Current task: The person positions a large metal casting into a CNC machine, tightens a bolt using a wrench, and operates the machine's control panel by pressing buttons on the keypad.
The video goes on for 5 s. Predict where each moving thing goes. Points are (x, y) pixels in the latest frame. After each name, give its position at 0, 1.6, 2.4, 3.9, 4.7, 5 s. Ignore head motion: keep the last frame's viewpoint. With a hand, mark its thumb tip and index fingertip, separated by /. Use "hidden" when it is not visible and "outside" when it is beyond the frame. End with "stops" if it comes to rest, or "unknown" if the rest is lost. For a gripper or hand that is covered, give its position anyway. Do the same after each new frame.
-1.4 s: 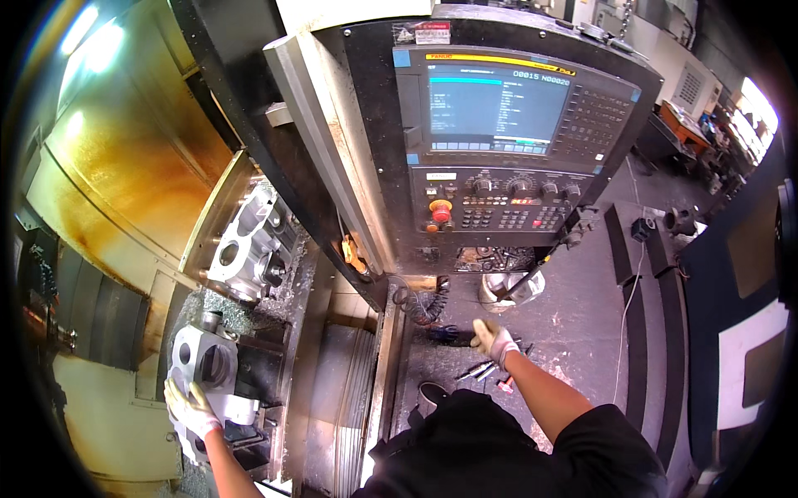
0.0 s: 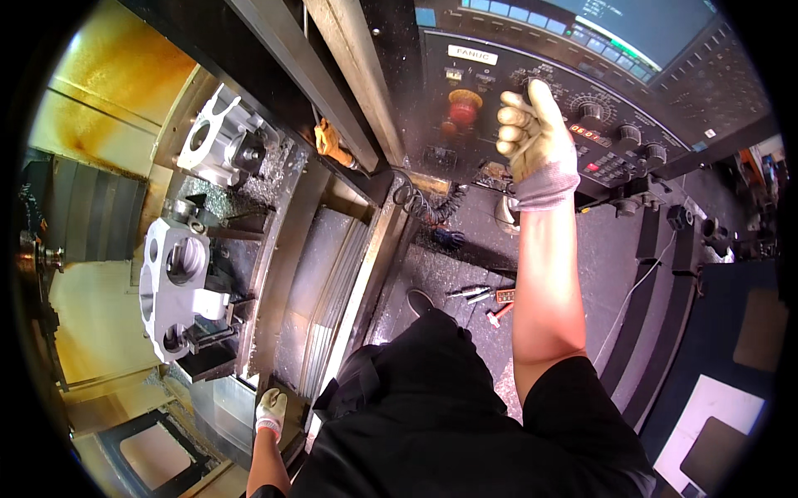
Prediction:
left hand: (283, 396)/(278, 390) (293, 365)/(300, 360) (307, 358)/(301, 354) (306, 359)/(302, 355) stops
right hand: (540, 85)/(506, 99) (650, 135)/(626, 138) (669, 106)/(651, 119) stops

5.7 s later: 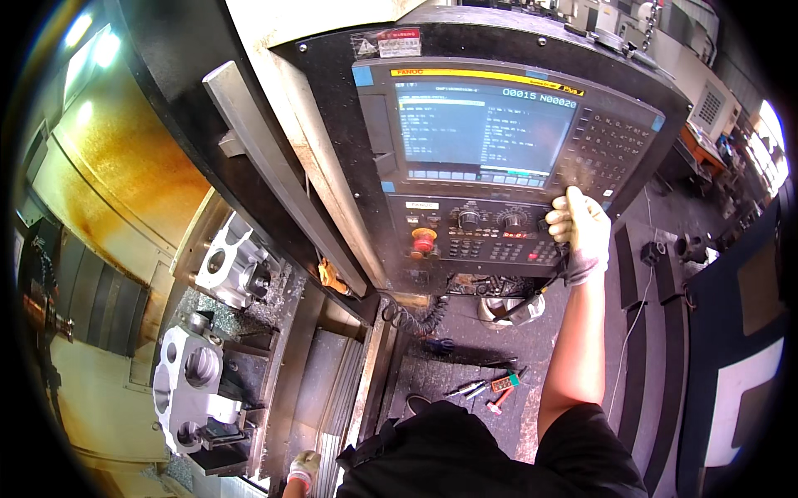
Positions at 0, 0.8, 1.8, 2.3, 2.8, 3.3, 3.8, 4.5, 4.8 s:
right hand: (572, 188)/(560, 205) (573, 187)/(561, 203) (572, 188)/(561, 204) (572, 189)/(561, 205) (573, 188)/(561, 205) (573, 188)/(561, 205) (572, 188)/(560, 204) (586, 193)/(567, 204) (591, 191)/(573, 204)

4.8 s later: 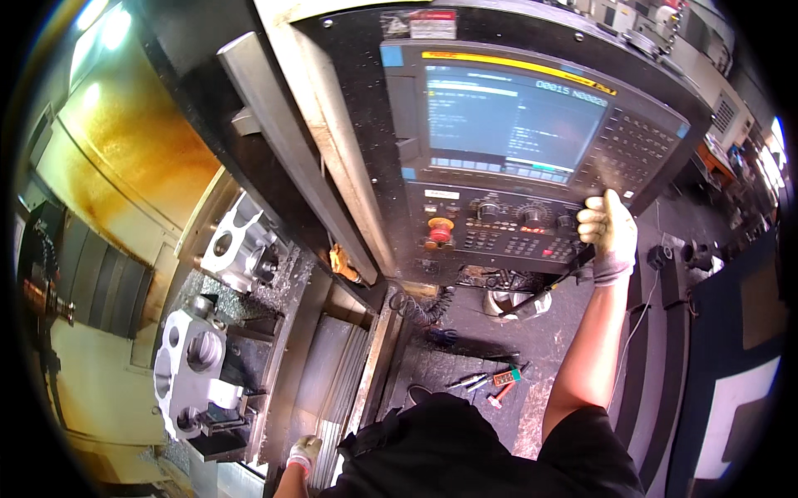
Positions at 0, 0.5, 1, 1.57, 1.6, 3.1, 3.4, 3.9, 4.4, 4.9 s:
left hand: (319, 442)/(315, 438) (320, 443)/(316, 440) (321, 442)/(316, 439) (322, 444)/(317, 440) (322, 444)/(317, 440) (307, 425)/(309, 423) (308, 420)/(307, 417) (312, 422)/(311, 419) (315, 422)/(313, 419) (311, 431)/(313, 430)
right hand: (611, 191)/(592, 202) (612, 190)/(593, 201) (612, 189)/(592, 201) (611, 190)/(592, 201) (611, 189)/(592, 201) (609, 216)/(613, 207) (607, 197)/(612, 205) (601, 183)/(607, 194) (632, 191)/(634, 198) (620, 221)/(619, 224)

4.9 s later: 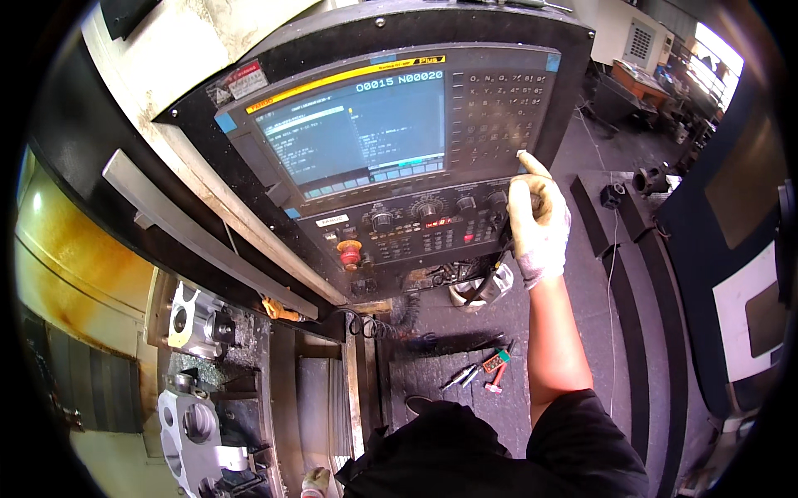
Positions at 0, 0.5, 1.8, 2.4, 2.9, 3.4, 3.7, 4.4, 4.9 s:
right hand: (515, 184)/(517, 187) (500, 173)/(505, 170) (502, 150)/(482, 178) (509, 159)/(489, 178) (530, 163)/(509, 177) (498, 161)/(476, 180) (507, 155)/(481, 178) (528, 153)/(504, 176) (475, 223)/(459, 240)

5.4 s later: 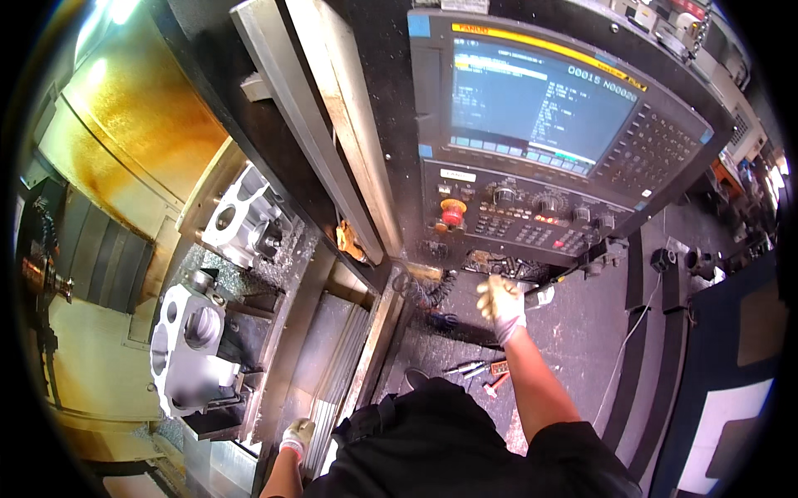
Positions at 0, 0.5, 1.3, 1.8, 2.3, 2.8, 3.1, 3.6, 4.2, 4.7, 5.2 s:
left hand: (312, 425)/(309, 422) (310, 431)/(308, 428) (321, 445)/(320, 442) (330, 488)/(337, 495) (289, 481)/(290, 483) (204, 397)/(202, 398) (203, 396)/(202, 400) (200, 388)/(203, 393) (259, 426)/(261, 428) (319, 450)/(328, 450) (259, 386)/(269, 387)
right hand: (493, 274)/(481, 289) (522, 206)/(484, 215) (474, 255)/(440, 263) (306, 346)/(313, 349) (224, 393)/(226, 386) (161, 286)/(165, 268) (178, 284)/(178, 274) (214, 228)/(209, 222) (238, 245)/(242, 251) (239, 261)/(241, 262) (230, 267)/(231, 268)

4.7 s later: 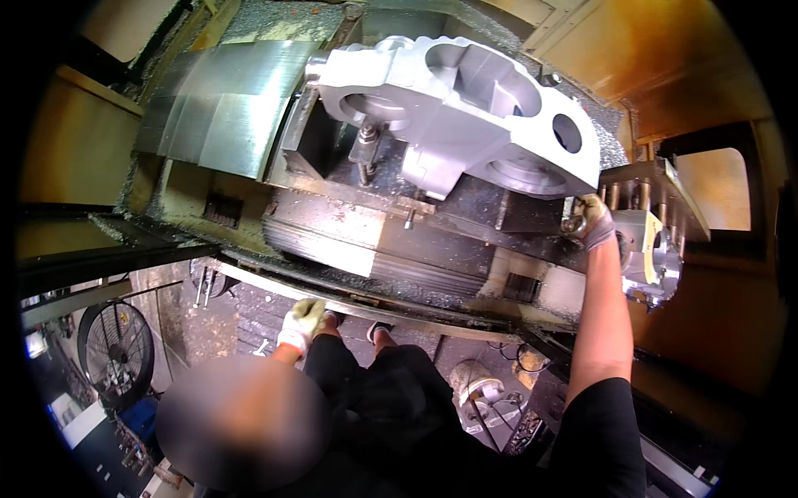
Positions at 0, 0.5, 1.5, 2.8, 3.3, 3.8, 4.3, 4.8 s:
left hand: (323, 303)/(323, 307) (404, 216)/(397, 219) (412, 214)/(394, 213) (371, 139)/(355, 129) (499, 161)/(523, 111) (478, 135)/(516, 97) (379, 175)/(396, 149) (244, 285)/(241, 276)
right hand: (576, 191)/(579, 199) (572, 178)/(575, 187) (579, 254)/(574, 244) (570, 186)/(564, 184) (564, 191)/(554, 194) (442, 373)/(436, 372) (467, 440)/(456, 428) (547, 427)/(538, 419)

